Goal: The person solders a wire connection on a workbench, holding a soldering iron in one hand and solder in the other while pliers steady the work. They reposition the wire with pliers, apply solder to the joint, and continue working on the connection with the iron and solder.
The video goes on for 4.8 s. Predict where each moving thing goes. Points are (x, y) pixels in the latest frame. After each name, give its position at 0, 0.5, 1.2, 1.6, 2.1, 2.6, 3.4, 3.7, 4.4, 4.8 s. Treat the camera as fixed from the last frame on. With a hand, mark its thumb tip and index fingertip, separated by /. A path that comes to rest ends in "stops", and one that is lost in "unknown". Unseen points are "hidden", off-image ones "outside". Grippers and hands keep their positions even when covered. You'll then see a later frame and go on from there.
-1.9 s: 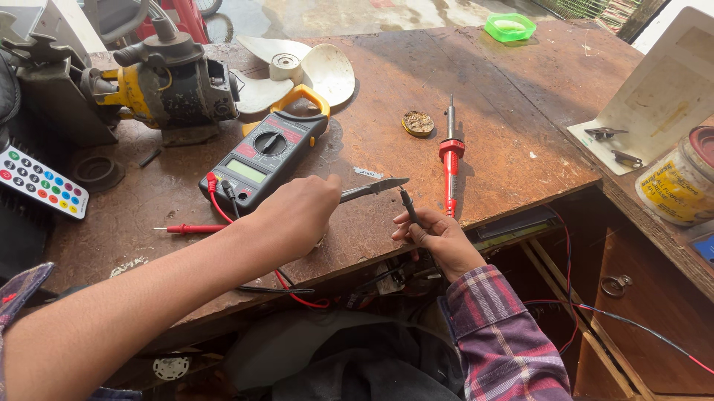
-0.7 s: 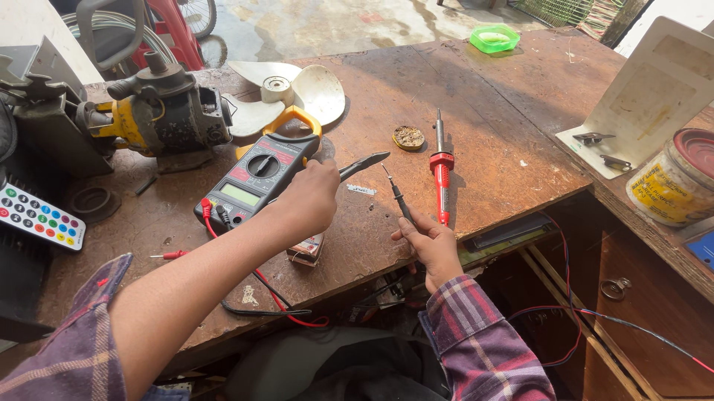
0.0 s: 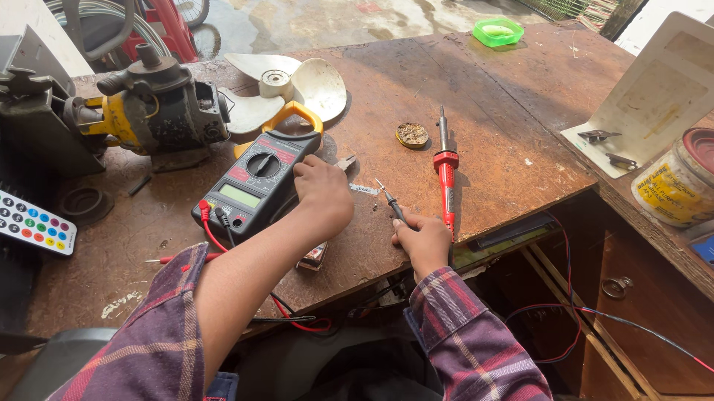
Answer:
grey-handled cutting pliers: (341, 166) (328, 184) stops
red-handled soldering iron: (445, 165) (446, 165) (499, 76) (545, 45) (437, 42) (333, 171) (355, 241) stops
left hand: (332, 202)/(318, 178) (467, 215)/(454, 205) (494, 142)/(479, 129) (530, 109)/(515, 87) (446, 110)/(414, 122) (336, 221)/(312, 219) (340, 296)/(325, 276) (337, 296)/(317, 285) (330, 296)/(317, 284) (329, 296)/(318, 282)
right hand: (395, 222)/(398, 208) (399, 220)/(403, 214) (398, 229)/(400, 236) (401, 228)/(394, 228) (403, 223)/(404, 216) (396, 225)/(401, 216) (395, 229)/(398, 231) (396, 228)/(396, 225) (394, 230)/(395, 225) (394, 230)/(396, 218)

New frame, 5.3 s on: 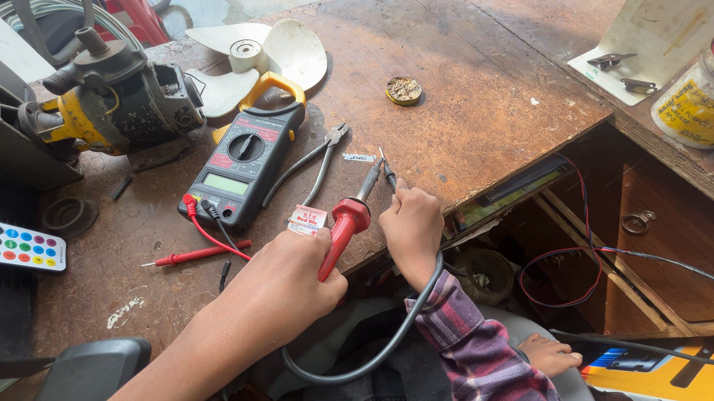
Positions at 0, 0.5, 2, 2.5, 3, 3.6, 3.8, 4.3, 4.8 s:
red-handled soldering iron: (349, 219) (351, 218) (348, 222) (336, 185) (340, 155) (329, 158) (334, 166) (325, 171) (321, 190)
left hand: (334, 278)/(315, 273) (335, 277)/(319, 267) (333, 281)/(310, 278) (329, 243)/(308, 220) (318, 220)/(301, 191) (300, 214)/(296, 200) (303, 210)/(295, 200) (318, 211)/(304, 175) (309, 219)/(295, 207)

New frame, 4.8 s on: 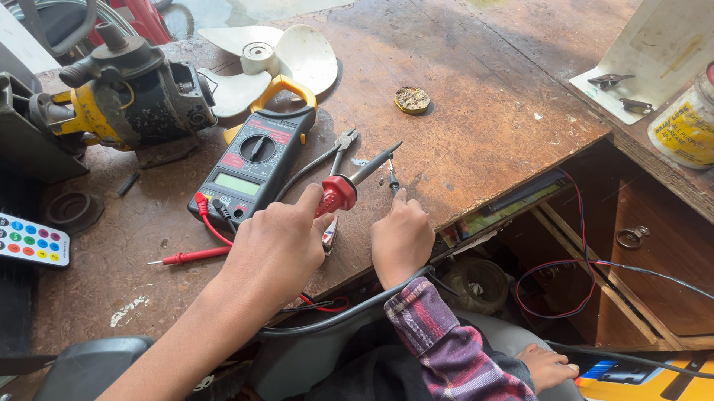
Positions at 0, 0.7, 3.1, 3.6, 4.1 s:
red-handled soldering iron: (337, 194) (337, 202) (345, 209) stops
left hand: (324, 222)/(311, 209) (325, 217)/(302, 234) (337, 218)/(313, 240) stops

